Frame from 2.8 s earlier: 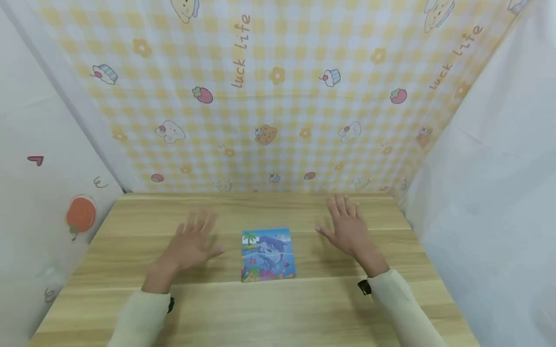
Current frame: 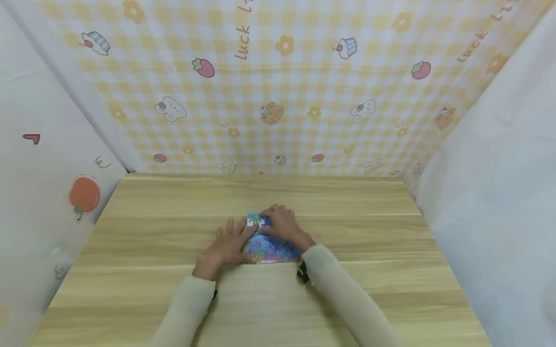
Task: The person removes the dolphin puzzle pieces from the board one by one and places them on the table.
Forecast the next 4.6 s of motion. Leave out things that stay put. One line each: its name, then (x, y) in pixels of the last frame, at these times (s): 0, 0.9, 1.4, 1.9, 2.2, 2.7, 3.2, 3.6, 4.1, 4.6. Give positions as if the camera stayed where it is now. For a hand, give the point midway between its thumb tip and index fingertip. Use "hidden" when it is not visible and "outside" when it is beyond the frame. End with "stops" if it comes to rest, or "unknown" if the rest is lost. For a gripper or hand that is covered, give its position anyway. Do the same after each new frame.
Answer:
right hand: (255, 224) (259, 219) (258, 219) (254, 218) (254, 218) (254, 217) stops

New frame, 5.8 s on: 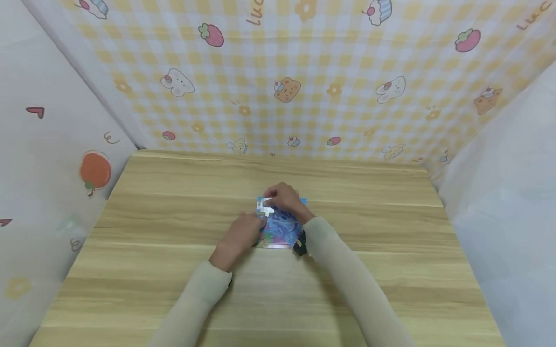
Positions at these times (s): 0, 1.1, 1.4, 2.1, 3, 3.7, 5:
palm tree puzzle piece: (266, 205) (265, 204) (266, 203) (292, 189) (322, 192) hidden (323, 189)
left hand: (261, 232) (272, 215) (272, 216) (271, 220) stops
right hand: (259, 202) (262, 200) (262, 197) (291, 182) (321, 186) (302, 183) (279, 199)

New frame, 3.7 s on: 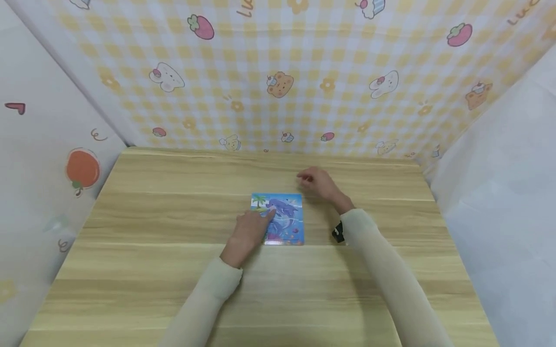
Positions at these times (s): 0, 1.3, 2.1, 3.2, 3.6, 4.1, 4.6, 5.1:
dolphin head puzzle piece: (277, 202) (277, 201) (288, 190) (337, 187) stops
right hand: (296, 180) (273, 196) (288, 184) (340, 182) (340, 184) (338, 179) (289, 202) (286, 202)

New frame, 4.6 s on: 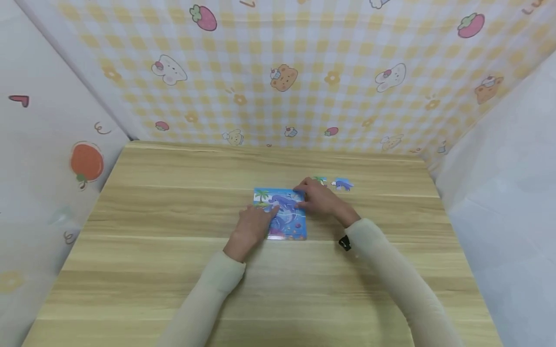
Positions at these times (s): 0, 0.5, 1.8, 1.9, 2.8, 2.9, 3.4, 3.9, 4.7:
blue sky corner puzzle piece: (295, 198) (295, 198) (296, 198) (296, 196) (306, 190) (311, 189) (342, 183) (364, 185) (361, 187)
right hand: (292, 198) (289, 198) (287, 200) (289, 197) (305, 184) (310, 183) (343, 177) (368, 181) (363, 185)

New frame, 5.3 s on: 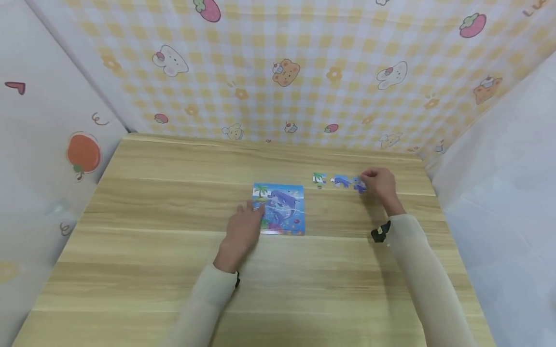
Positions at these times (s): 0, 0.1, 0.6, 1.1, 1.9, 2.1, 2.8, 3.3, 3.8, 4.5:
blue sea edge puzzle piece: (263, 208) (263, 208) (263, 208) (263, 208) (263, 208) (260, 207) (260, 207) (261, 207) (263, 205) (279, 196)
left hand: (258, 213) (258, 214) (277, 224) (280, 226) stops
right hand: (360, 177) (357, 175) (335, 174) (285, 188) (259, 205) (260, 203) (261, 203) (260, 209) (261, 208) (281, 186)

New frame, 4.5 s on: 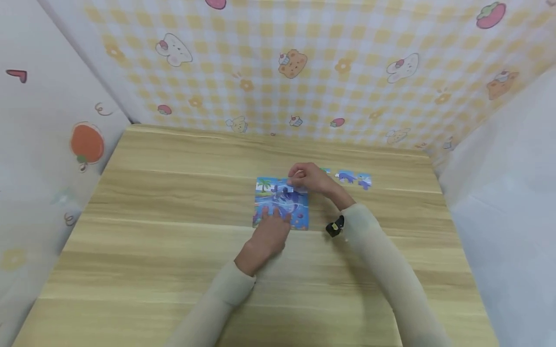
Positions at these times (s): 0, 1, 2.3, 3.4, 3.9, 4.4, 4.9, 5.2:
blue sea edge puzzle piece: (283, 191) (326, 192) hidden (329, 192) stops
dolphin belly puzzle piece: (282, 204) (282, 204) (282, 204) (282, 201) (281, 201) (279, 201) (290, 196) (307, 193)
right hand: (285, 181) (328, 190) (285, 193) (276, 196) (276, 195) (268, 191) (282, 184) (304, 181)

